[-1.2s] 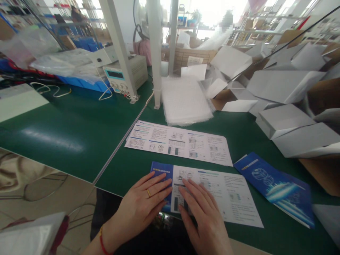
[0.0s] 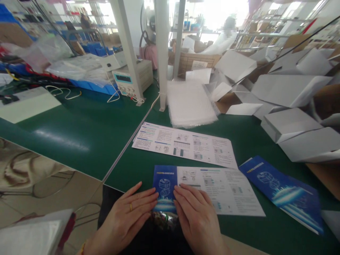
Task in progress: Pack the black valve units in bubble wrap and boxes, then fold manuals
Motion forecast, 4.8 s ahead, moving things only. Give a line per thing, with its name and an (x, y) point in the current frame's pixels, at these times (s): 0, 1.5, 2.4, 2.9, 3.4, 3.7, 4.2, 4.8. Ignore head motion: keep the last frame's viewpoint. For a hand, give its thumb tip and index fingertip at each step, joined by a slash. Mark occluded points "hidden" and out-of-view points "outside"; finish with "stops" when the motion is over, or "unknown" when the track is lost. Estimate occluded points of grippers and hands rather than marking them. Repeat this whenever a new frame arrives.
blue-covered fold-out manual: (207, 191) (208, 208) (199, 188) (198, 188) (186, 182) (185, 183) (185, 182) (188, 184)
left hand: (146, 210)/(160, 204) (170, 211)/(171, 189) (174, 200)/(174, 184) (168, 193)/(174, 177) (163, 179)/(166, 180) (163, 179)/(166, 180) (166, 183)/(167, 180) (167, 183)/(171, 177)
right hand: (180, 200)/(172, 194) (244, 233)/(241, 210) (217, 207)/(215, 191) (224, 213)/(215, 200) (205, 202)/(190, 192) stops

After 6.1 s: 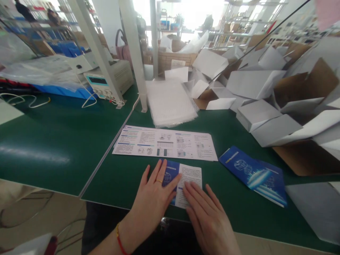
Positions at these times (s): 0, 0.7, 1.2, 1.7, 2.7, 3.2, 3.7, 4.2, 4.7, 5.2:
blue-covered fold-out manual: (179, 183) (179, 185) (179, 195) (177, 202) (165, 195) (167, 194) (158, 190) (165, 188) (159, 185) (159, 184)
left hand: (175, 189)/(181, 174) (173, 188)/(180, 174) (171, 199)/(170, 179) (175, 223)/(168, 189) (146, 199)/(150, 199) (144, 203)/(158, 186) (154, 192)/(160, 183) (147, 195)/(160, 185) (145, 186)/(149, 189) (146, 186)/(150, 189)
right hand: (191, 204)/(183, 189) (208, 218)/(196, 199) (198, 192)/(201, 177) (199, 223)/(206, 203) (173, 210)/(174, 189) (186, 191)/(180, 182) (167, 197)/(169, 178) (168, 204)/(172, 181) (166, 198)/(165, 177) (166, 198)/(165, 178)

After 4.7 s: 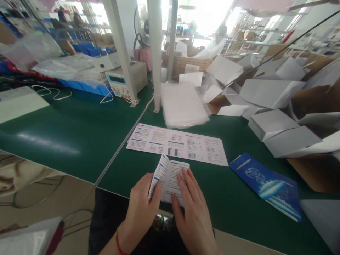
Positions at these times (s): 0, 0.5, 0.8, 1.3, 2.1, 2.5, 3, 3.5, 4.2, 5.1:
blue-covered fold-out manual: (170, 181) (170, 181) (172, 182) (178, 183) (178, 183) (178, 182) (178, 183) (179, 201) (220, 188) (279, 168)
left hand: (157, 180)/(161, 184) (159, 181)/(162, 184) (163, 184)/(166, 180) (167, 187)/(177, 179) (170, 187)/(177, 179) (169, 187)/(184, 181) (168, 187)/(179, 177) (176, 214)/(183, 199) (183, 182)/(188, 172) (172, 150)/(173, 153)
right hand: (176, 195)/(177, 175) (176, 195)/(176, 176) (176, 195)/(176, 176) (175, 195)/(175, 173) (178, 197)/(176, 176) (195, 193)/(186, 180) (192, 190)/(183, 175) (212, 232)/(199, 227) unknown

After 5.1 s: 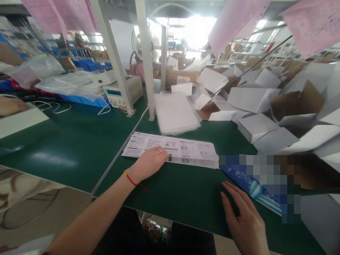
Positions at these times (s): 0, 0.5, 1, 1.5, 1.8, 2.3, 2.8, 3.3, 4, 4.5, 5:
blue-covered fold-out manual: (171, 150) (176, 160) (175, 164) (173, 167) (174, 169) (174, 169) (173, 167) stops
left hand: (166, 156)/(167, 159) (170, 168)/(170, 170) (164, 175)/(169, 162) (164, 180)/(168, 175) stops
right hand: (223, 195)/(221, 185) (206, 186)/(206, 174) (195, 179)/(197, 166) (202, 168)/(201, 154) (206, 165)/(204, 155) (214, 167)/(215, 158) (217, 167)/(220, 161) stops

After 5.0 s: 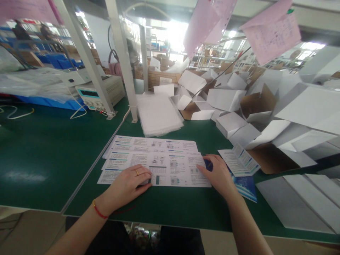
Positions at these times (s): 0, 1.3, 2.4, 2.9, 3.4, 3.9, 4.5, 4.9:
blue-covered fold-out manual: (157, 169) (157, 169) (173, 193) (173, 190) (150, 183) (149, 206) (180, 201) (179, 192)
left hand: (150, 182)/(152, 181) (150, 182)/(152, 181) (87, 218)/(87, 229) (91, 207)/(90, 218) (78, 201)/(77, 209) (79, 214)/(77, 217) (142, 212)/(153, 208) (139, 206)/(152, 196)

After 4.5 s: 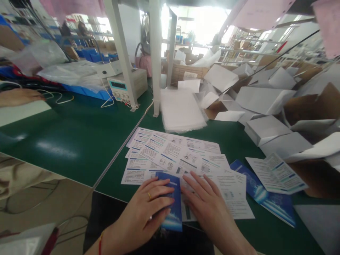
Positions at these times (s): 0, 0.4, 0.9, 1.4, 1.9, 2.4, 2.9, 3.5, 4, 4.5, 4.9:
blue-covered fold-out manual: (202, 202) (200, 193) (200, 193) (200, 192) (200, 192) (200, 192) (200, 191) (200, 193) (200, 195) stops
left hand: (163, 204)/(175, 203) (159, 197)/(172, 190) (162, 200)/(173, 190) (162, 200)/(174, 190) (163, 200)/(174, 190) (162, 199)/(175, 188) (157, 200)/(168, 188) (152, 184)/(157, 178) (154, 192)/(158, 173) (154, 163)/(152, 148) (148, 198)/(155, 184)
right hand: (189, 196)/(178, 188) (182, 197)/(179, 180) (182, 198)/(180, 180) (182, 198)/(180, 180) (182, 198)/(179, 180) (181, 203)/(171, 194) (180, 204)/(168, 198) (180, 201)/(168, 198) (178, 202)/(167, 195) stops

